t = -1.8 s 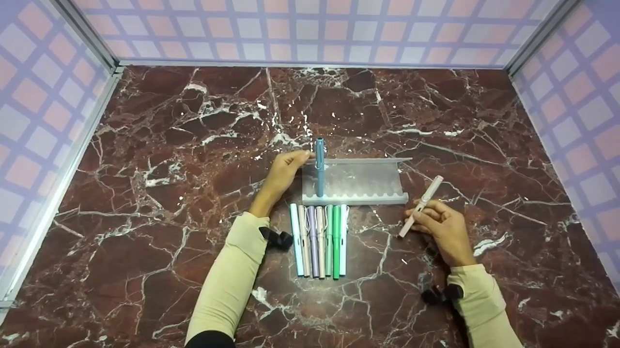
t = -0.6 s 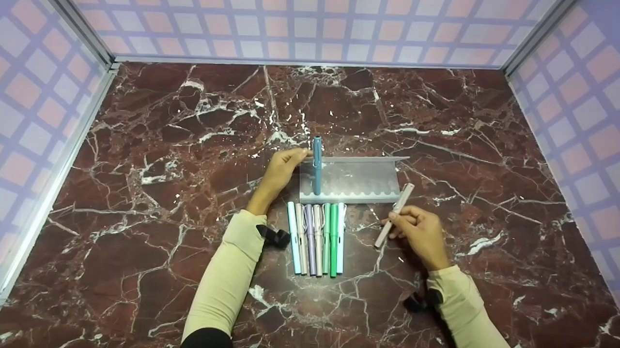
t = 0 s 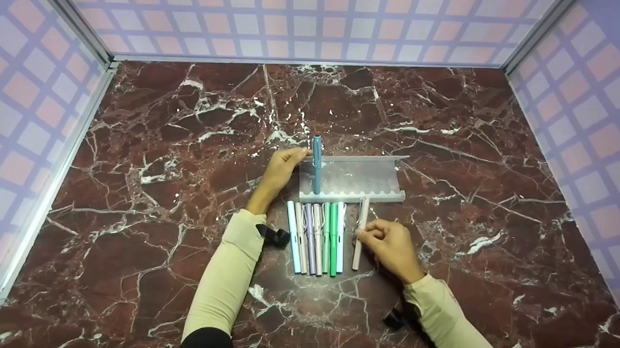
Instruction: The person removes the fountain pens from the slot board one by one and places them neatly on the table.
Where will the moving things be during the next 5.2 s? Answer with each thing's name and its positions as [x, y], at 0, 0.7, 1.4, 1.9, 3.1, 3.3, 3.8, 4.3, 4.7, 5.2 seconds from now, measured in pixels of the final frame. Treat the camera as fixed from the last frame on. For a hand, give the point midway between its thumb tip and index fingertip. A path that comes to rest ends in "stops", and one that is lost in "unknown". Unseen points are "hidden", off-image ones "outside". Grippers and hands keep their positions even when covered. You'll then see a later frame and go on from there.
blue fountain pen: [317, 164] [317, 164] [317, 164] [317, 164] [317, 164] [317, 165] [347, 160] [362, 158] [376, 159] [396, 159]
right hand: [355, 230] [352, 233] [350, 232] [353, 220] [310, 188] [310, 188] [326, 178] [351, 175] [365, 170] [383, 170]

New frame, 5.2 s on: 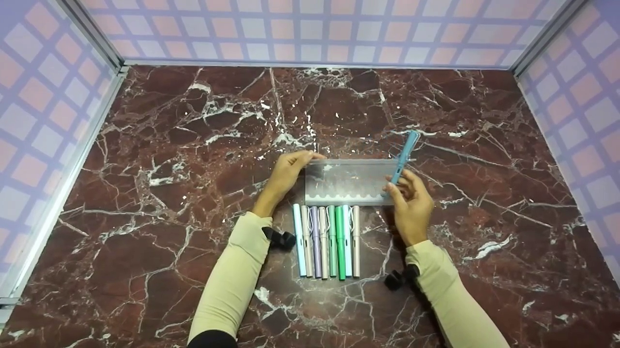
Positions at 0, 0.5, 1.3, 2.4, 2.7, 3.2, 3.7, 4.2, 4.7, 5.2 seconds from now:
blue fountain pen: [402, 162] [415, 162] [437, 164] [442, 178] [440, 182] [437, 189] [434, 195] [429, 202] [423, 210] [411, 215]
right hand: [389, 173] [401, 173] [420, 174] [426, 187] [423, 191] [420, 200] [417, 206] [413, 214] [409, 221] [400, 225]

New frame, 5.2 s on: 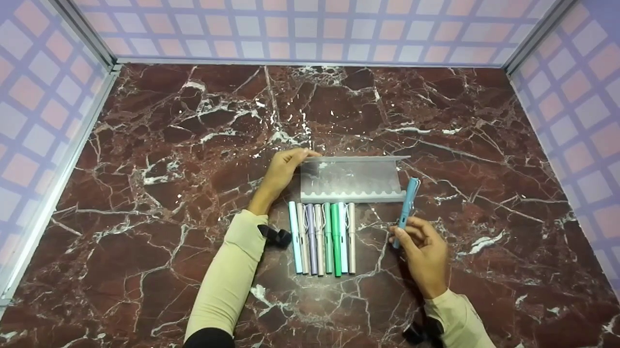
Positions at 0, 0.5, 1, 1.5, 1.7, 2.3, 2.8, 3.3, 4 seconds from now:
blue fountain pen: [406, 212] [383, 215] [382, 223] [376, 235] [374, 238] [362, 237] stops
right hand: [395, 222] [376, 225] [373, 230] [369, 241] [369, 244] [370, 239] [371, 227] [363, 222] [369, 209]

